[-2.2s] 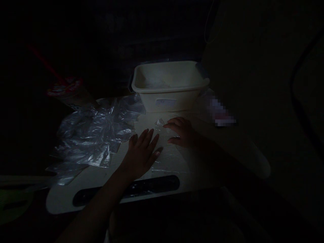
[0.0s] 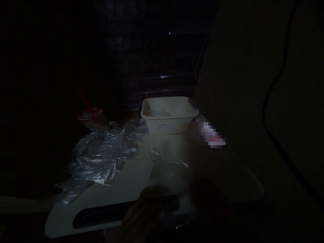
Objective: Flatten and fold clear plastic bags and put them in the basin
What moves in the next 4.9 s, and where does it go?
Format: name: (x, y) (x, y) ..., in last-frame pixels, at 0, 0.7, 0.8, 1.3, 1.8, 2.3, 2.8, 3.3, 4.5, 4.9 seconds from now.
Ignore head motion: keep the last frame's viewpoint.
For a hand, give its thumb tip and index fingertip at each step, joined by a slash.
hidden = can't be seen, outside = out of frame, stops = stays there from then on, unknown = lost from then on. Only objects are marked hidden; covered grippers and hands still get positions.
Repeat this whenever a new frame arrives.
clear plastic bag: (171, 184) (171, 194) (173, 193) (172, 192) (171, 190) (171, 188) (172, 183) (171, 176) (166, 168) (164, 172)
left hand: (158, 240)/(161, 212) (155, 204)/(163, 190) (154, 203)/(161, 190) (152, 199)/(160, 191) (150, 192)/(154, 189) (149, 192)/(153, 187) (154, 186)/(158, 180) (150, 179)/(149, 170) (176, 197)/(171, 172) (148, 161)/(149, 156)
right hand: (193, 202)/(187, 194) (191, 196)/(185, 186) (190, 197)/(184, 189) (193, 190)/(188, 182) (193, 184)/(187, 183) (194, 181)/(187, 179) (190, 175)/(185, 169) (189, 170)/(186, 163) (172, 173)/(170, 156) (171, 174)/(170, 157)

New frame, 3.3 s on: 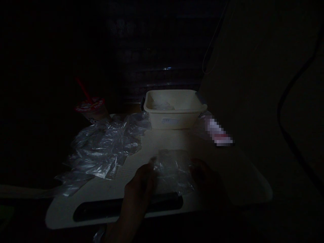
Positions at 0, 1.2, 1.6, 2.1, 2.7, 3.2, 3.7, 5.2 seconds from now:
clear plastic bag: (173, 173) (168, 163) (166, 167) (167, 164) stops
left hand: (152, 176)/(151, 166) (179, 195)/(174, 170) (150, 157)/(151, 151) (154, 153)/(150, 145) (165, 169)/(166, 155) (170, 174)/(164, 157) (168, 171)/(159, 154) unknown
right hand: (193, 168)/(190, 161) (175, 170)/(173, 153) (174, 171)/(173, 153) (173, 171)/(172, 153) (173, 171)/(172, 153) (174, 171)/(172, 153) (174, 168)/(173, 152) (177, 166)/(177, 150)

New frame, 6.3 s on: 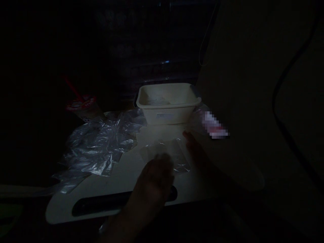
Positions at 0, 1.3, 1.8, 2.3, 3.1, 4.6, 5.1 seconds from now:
clear plastic bag: (169, 156) (159, 140) (159, 142) (158, 140) (160, 145) stops
left hand: (169, 178)/(174, 163) (146, 133)/(146, 135) (153, 134)/(157, 133) (154, 134)/(156, 128) (155, 140)/(157, 140) (152, 134)/(152, 141) (148, 140)/(151, 142)
right hand: (186, 143)/(182, 134) (191, 127)/(168, 137) (173, 132)/(168, 133) (173, 137)/(168, 135) unknown

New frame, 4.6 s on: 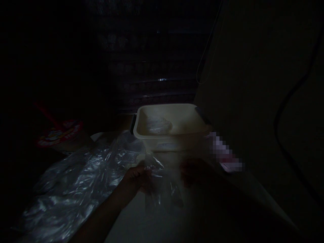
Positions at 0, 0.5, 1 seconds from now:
left hand: (154, 172)/(153, 179) (148, 178)/(152, 180) (151, 174)/(156, 159)
right hand: (182, 171)/(178, 169) (183, 172)/(184, 176) (184, 176)/(179, 162)

